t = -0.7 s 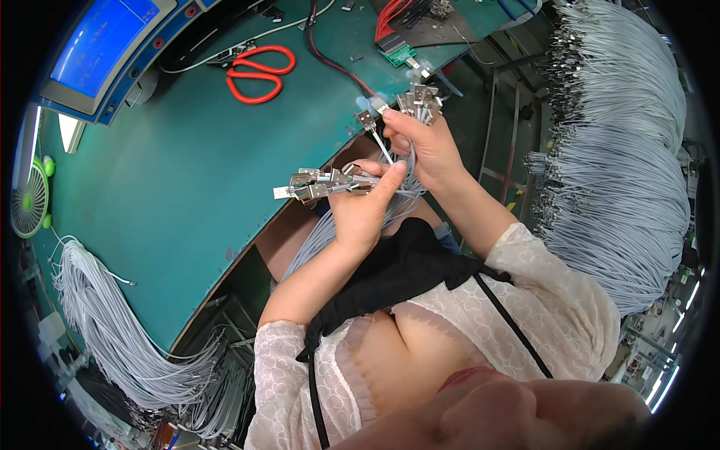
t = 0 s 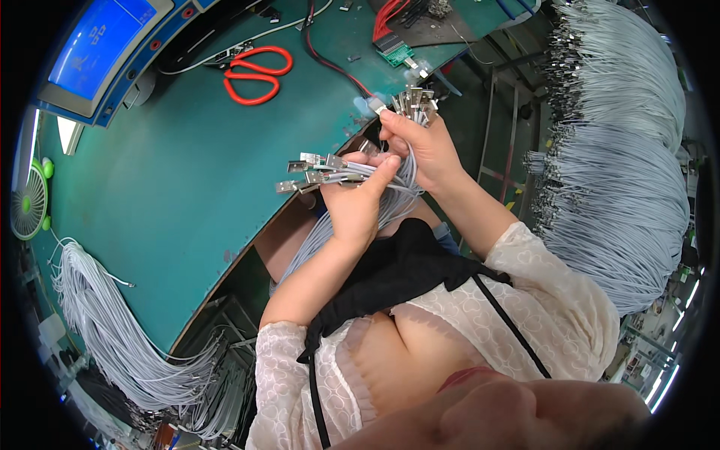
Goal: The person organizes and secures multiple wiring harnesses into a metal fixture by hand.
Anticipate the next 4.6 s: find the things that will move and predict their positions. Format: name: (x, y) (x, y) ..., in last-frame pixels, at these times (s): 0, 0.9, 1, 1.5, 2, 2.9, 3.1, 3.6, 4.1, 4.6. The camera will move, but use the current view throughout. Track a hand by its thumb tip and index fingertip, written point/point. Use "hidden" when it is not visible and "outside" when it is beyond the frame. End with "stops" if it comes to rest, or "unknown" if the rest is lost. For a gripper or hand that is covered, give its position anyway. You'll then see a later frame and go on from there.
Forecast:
left hand: (392, 162)/(376, 155) (395, 174)/(378, 168) (395, 172)/(383, 166) (402, 171)/(392, 169) (402, 167)/(389, 165) (406, 185)/(390, 170) (408, 179)/(391, 173) (402, 160)/(384, 168) (394, 157)/(386, 165) (385, 158)/(386, 161)
right hand: (389, 116)/(388, 126) (391, 112)/(393, 112) (386, 110)/(387, 110) (392, 123)/(394, 130) (380, 126)/(382, 127) (392, 130)/(394, 130) (393, 123)/(395, 121) (379, 120)/(379, 123) (394, 113)/(397, 109) (392, 126)/(393, 123)

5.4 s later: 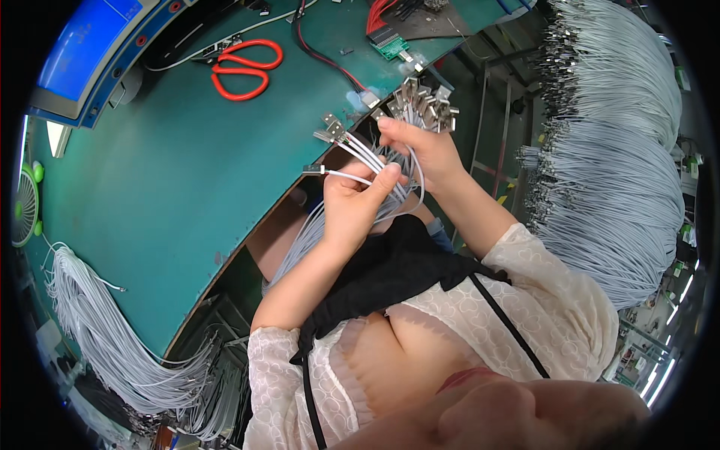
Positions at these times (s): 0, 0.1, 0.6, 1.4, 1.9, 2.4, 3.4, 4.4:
bundle of grey USB cables: (398, 191) (398, 190) (404, 190) (405, 187) (403, 188) (411, 184) (396, 184) (347, 217)
left hand: (389, 163)/(400, 176) (386, 166)/(399, 178) (393, 168)/(399, 177) (393, 163)/(399, 178) (395, 160)/(404, 180) (386, 159)/(403, 177) (360, 175)/(372, 172) (276, 304)/(270, 291)
right hand: (383, 122)/(385, 125) (383, 119)/(386, 122) (370, 122)/(371, 124) (371, 120)/(373, 130) (384, 108)/(385, 111) (388, 115)/(395, 124) (383, 107)/(385, 107) (403, 193)/(372, 207)

